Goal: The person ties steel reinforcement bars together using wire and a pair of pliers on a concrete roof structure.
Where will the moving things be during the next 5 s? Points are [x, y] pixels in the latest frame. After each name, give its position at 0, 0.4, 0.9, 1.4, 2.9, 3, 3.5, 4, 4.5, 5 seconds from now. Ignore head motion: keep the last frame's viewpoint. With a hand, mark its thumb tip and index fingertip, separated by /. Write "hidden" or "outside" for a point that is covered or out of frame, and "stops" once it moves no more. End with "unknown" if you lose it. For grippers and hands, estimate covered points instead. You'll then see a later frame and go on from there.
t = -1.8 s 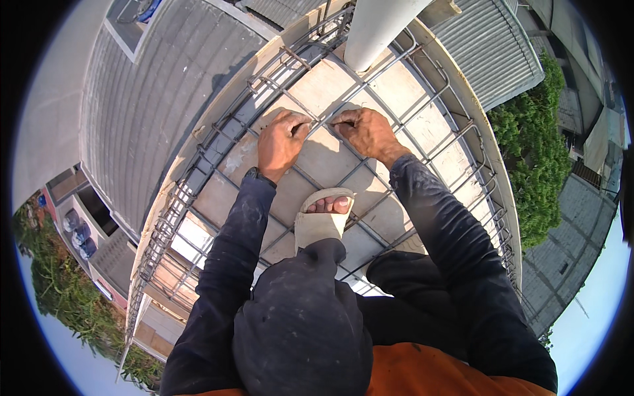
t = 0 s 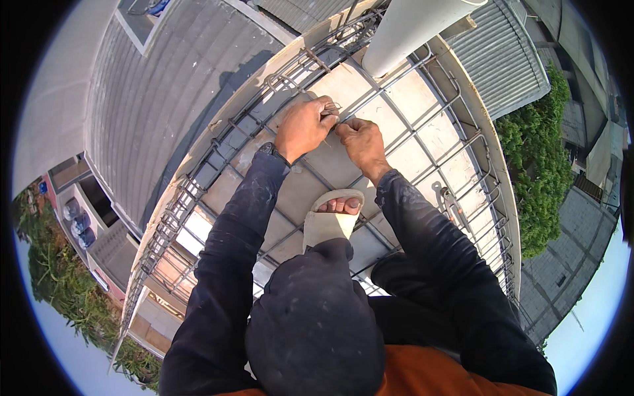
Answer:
steel pliers with orange and black handles: [452, 206] [452, 206] [454, 209] [452, 204] [370, 136] [367, 136] [387, 157] [397, 141] [394, 140] [388, 149]
thin steel tie wire: [332, 112] [347, 111] [355, 136] [355, 136] hidden hidden hidden hidden hidden hidden
left hand: [337, 118]/[338, 105] [333, 129]/[339, 107] [337, 128]/[340, 123] [358, 165]/[357, 156] [353, 133]/[370, 133] [350, 138]/[367, 140] [382, 159]/[388, 125] [392, 144]/[394, 128] [388, 140]/[402, 117] [393, 151]/[394, 130]
right hand: [341, 126]/[343, 132] [355, 149]/[355, 144] [447, 226]/[460, 197] [444, 212]/[450, 202] [389, 172]/[392, 132] [393, 155]/[391, 119] [383, 149]/[388, 166] [423, 160]/[416, 125] [406, 161]/[418, 132] [392, 148]/[406, 144]

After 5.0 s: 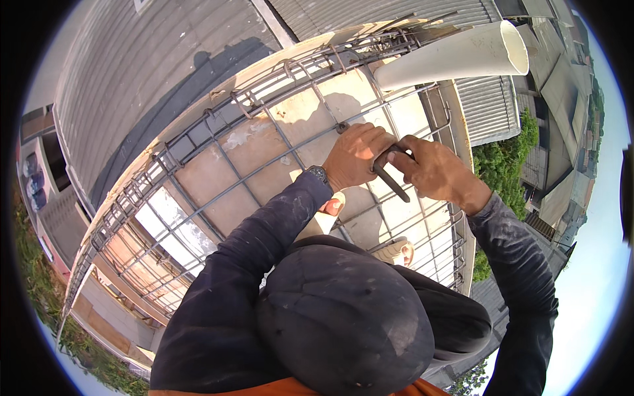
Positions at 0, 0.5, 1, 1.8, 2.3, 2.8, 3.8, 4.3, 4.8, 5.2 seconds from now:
steel pliers with orange and black handles: [381, 158] [380, 150] [386, 167] [425, 227] stops
thin steel tie wire: hidden hidden hidden [356, 198] [358, 169] [389, 148] [375, 164] [356, 167] stops
left hand: [384, 161]/[391, 142] [352, 152]/[347, 124] [326, 149]/[323, 144] [355, 201]/[355, 192] [343, 159]/[346, 156] [366, 195]/[365, 182] [342, 166]/[344, 156] [344, 171]/[345, 161] stops
right hand: [392, 158]/[401, 157] [403, 174]/[412, 162] [394, 195]/[403, 185] [362, 198]/[354, 198] [376, 170]/[368, 171] [399, 152]/[386, 149] [384, 174]/[378, 170] [367, 172]/[363, 169] [366, 172]/[361, 172] [366, 171]/[360, 173]

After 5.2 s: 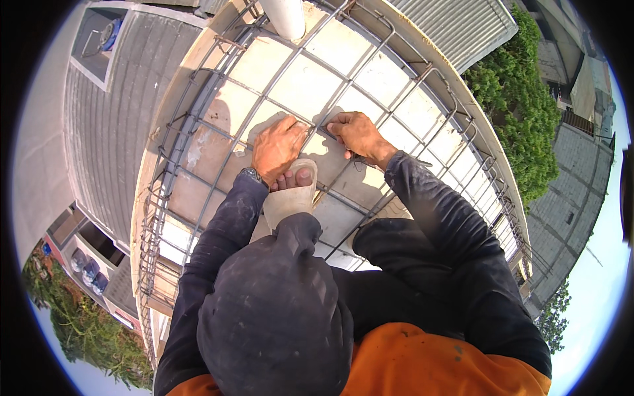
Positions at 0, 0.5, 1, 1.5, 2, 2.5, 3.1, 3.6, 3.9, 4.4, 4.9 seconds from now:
steel pliers with orange and black handles: [408, 161] [408, 161] [408, 161] [408, 161] [408, 161] [408, 161] [408, 161] [408, 161] [408, 161] [383, 162] [389, 149]
thin steel tie wire: [321, 127] [321, 127] [323, 126] [322, 128] [319, 128] [324, 132] [327, 131] [342, 117] [338, 125] [338, 137] hidden
left hand: [304, 134]/[304, 125] [311, 130]/[310, 123] [309, 129]/[311, 122] [314, 131]/[316, 125] [316, 140]/[312, 114] [320, 139]/[319, 129] [316, 141]/[320, 132] [331, 119]/[334, 116] [315, 127]/[323, 117] [318, 133]/[323, 126] [324, 151]/[326, 151]
right hand: [330, 126]/[329, 130] [334, 130]/[330, 133] [333, 127]/[329, 129] [329, 140]/[323, 138] [323, 125]/[323, 132] [327, 123]/[326, 131] [326, 124]/[325, 130] [317, 139]/[319, 143] [322, 161]/[321, 149] [396, 190]/[393, 151] [399, 162]/[406, 159]

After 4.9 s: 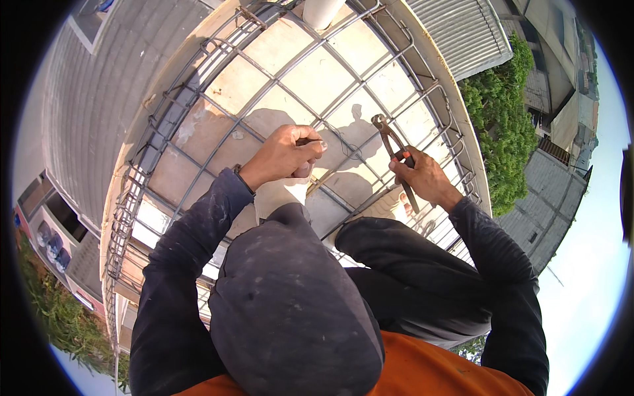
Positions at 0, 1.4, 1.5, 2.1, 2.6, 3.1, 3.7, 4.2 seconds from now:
steel pliers with orange and black handles: [398, 154] [356, 129] [357, 129] [363, 155] [365, 162] [375, 150] [365, 147] [417, 158]
left hand: [326, 146]/[325, 146] [342, 134]/[351, 143] [338, 148]/[342, 150] [357, 149]/[369, 141] [353, 156]/[370, 140] [354, 150]/[369, 138] [332, 146]/[350, 128] [256, 97]/[265, 91]
right hand: [394, 166]/[399, 164] [396, 153]/[373, 114] [396, 153]/[375, 115] [370, 177]/[383, 146] [379, 153]/[360, 175] [387, 166]/[391, 157] [377, 169]/[386, 167] [422, 182]/[424, 161]

